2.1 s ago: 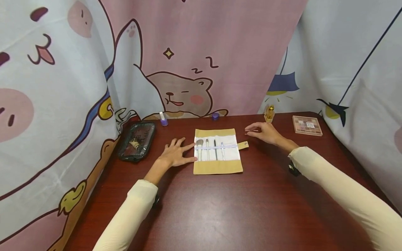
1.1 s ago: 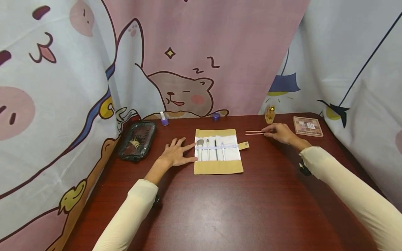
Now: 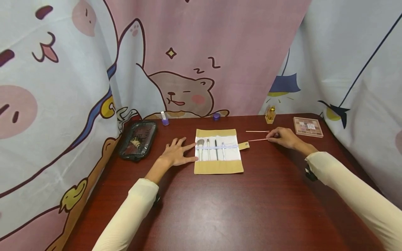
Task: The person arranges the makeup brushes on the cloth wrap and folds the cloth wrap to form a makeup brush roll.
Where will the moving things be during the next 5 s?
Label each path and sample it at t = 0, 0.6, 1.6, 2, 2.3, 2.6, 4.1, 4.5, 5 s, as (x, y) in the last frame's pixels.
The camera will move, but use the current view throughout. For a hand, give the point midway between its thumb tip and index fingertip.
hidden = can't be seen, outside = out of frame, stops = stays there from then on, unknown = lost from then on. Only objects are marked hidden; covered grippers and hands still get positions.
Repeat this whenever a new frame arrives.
thin pink makeup brush: (259, 139) (260, 138) (244, 131) (234, 134) (230, 134) (228, 136) (230, 152) stops
right hand: (272, 139) (274, 135) (249, 121) (237, 123) (234, 123) (231, 126) (232, 147) (235, 143) (247, 132)

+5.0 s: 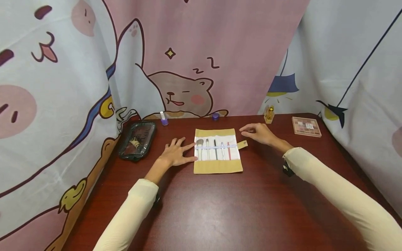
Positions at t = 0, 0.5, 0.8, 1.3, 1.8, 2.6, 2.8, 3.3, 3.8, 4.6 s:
thin pink makeup brush: (253, 131) (253, 131) (253, 131) (257, 130) (258, 133) (258, 131) (253, 127) (244, 127) (238, 131) (233, 140)
right hand: (246, 132) (264, 126) (267, 128) (268, 131) (269, 133) (268, 125) (263, 121) (251, 117) (242, 122) (235, 133)

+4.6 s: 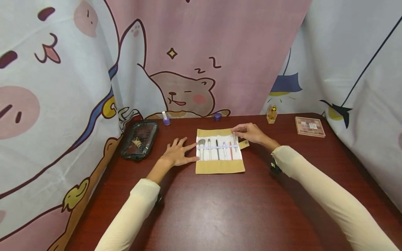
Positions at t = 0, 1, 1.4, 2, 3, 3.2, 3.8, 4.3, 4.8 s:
yellow and white cloth brush wrap: (219, 151) (219, 151) (219, 151) (220, 151) (225, 155) (225, 156) (226, 158) (226, 157) (230, 161)
thin pink makeup brush: (235, 140) (236, 151) (237, 151) (238, 150) (234, 142) (232, 141) (229, 142) (228, 142) (231, 151)
right hand: (237, 133) (238, 147) (238, 148) (234, 151) (247, 155) (249, 151) (249, 160) (251, 173) (252, 158)

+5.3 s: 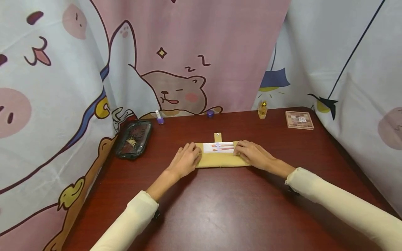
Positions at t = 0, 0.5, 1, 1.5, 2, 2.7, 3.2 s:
left hand: (205, 158) (208, 160) (206, 150) (209, 146) (219, 143) (221, 145) (222, 150)
right hand: (242, 154) (239, 158) (235, 148) (223, 150) stops

